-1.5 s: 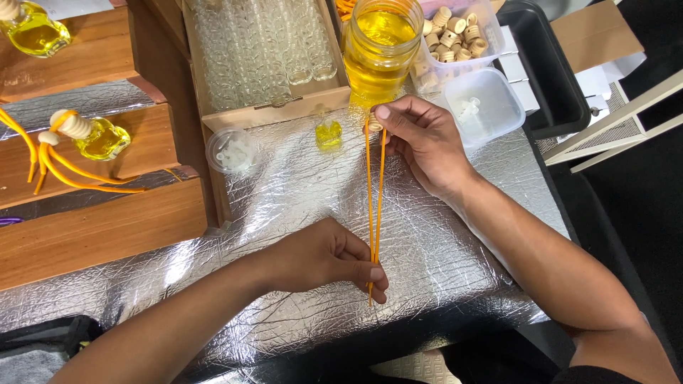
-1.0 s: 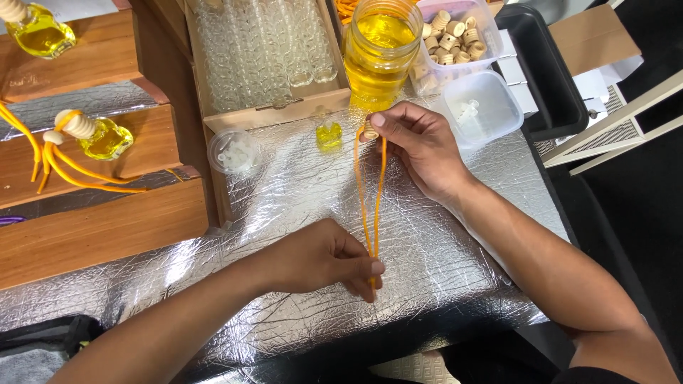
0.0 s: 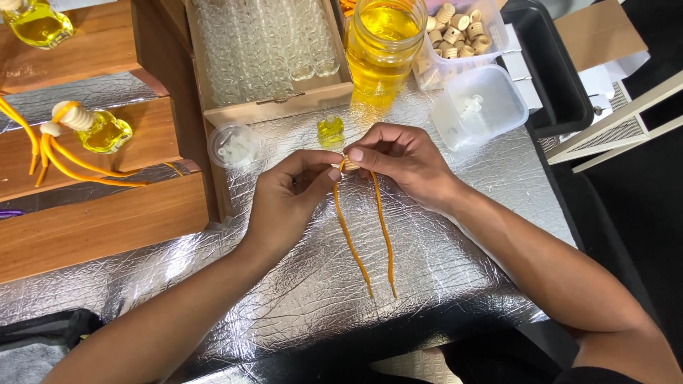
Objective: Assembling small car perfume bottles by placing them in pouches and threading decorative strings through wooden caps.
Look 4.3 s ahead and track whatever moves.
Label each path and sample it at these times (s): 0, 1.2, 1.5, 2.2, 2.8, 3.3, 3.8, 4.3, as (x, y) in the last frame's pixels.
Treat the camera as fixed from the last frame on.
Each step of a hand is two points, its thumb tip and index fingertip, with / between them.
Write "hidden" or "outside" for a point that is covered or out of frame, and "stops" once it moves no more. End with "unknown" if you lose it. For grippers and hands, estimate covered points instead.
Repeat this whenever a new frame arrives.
wooden cap: (351, 164) (359, 170) (361, 161) (374, 126) (376, 121) (375, 124) (350, 159) (349, 162)
orange cord: (363, 219) (362, 214) (366, 219) (375, 198) (377, 196) (371, 187) (367, 211) (364, 216)
left hand: (337, 172)/(339, 158) (339, 177)/(377, 177) (357, 198)/(379, 182) (387, 250)/(393, 254) (395, 284)/(389, 282) (387, 236)/(386, 272) (337, 171)/(333, 148) (334, 176)/(339, 157)
right hand: (351, 156)/(351, 158) (362, 160)/(360, 167) (364, 153)/(362, 158) (384, 116)/(379, 121) (380, 109)/(377, 112) (377, 109)/(374, 115) (352, 147)/(352, 149) (350, 152)/(349, 150)

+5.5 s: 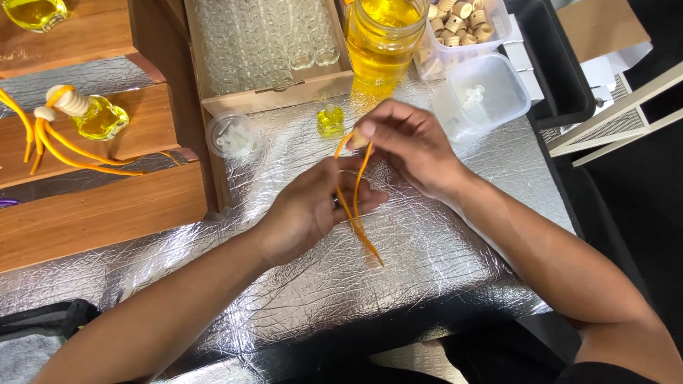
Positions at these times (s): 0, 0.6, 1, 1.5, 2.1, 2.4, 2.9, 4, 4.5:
wooden cap: (357, 139) (381, 107) (382, 105) (380, 107) (379, 104) (378, 105) (379, 111) (355, 127) (349, 127)
orange cord: (353, 192) (379, 187) (380, 184) (379, 187) (360, 159) (367, 160) (375, 164) (372, 177) (372, 176)
small glass bottle of yellow perfume: (330, 119) (330, 119) (330, 119) (330, 119) (330, 119) (330, 119) (330, 119) (344, 159) (345, 162)
left hand: (330, 161)/(365, 165) (387, 253)/(391, 261) (389, 265)/(389, 273) (388, 275)/(385, 287) (374, 218)/(368, 234) (329, 157)/(332, 149) (334, 171)/(346, 152) (352, 177)/(342, 165) (350, 172)/(339, 160)
right hand: (362, 126)/(358, 130) (385, 92)/(383, 97) (386, 89)/(382, 95) (382, 93)/(379, 97) (383, 93)/(379, 95) (382, 94)/(377, 95) (384, 98)/(379, 103) (361, 118)/(358, 114) (351, 129)/(355, 122)

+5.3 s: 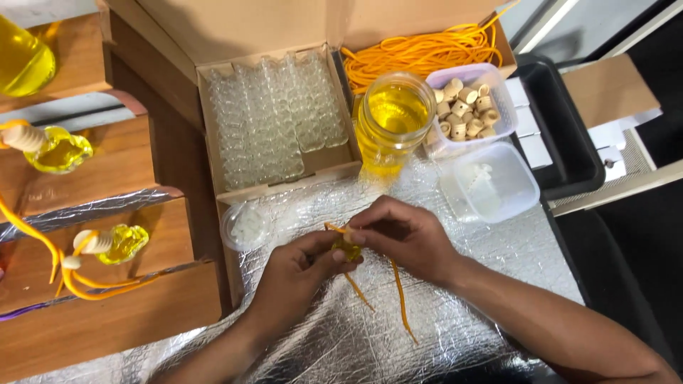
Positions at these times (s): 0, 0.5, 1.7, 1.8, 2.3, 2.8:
left hand: (346, 253)/(356, 238) (335, 243)/(356, 231) (351, 257)/(350, 233) (347, 254)/(349, 233) (332, 244)/(346, 237) (353, 262)/(338, 243)
right hand: (356, 243)/(353, 230) (363, 237)/(363, 224) (358, 234)/(350, 219) (359, 230)/(350, 218) (356, 234)/(343, 216) (354, 241)/(347, 221)

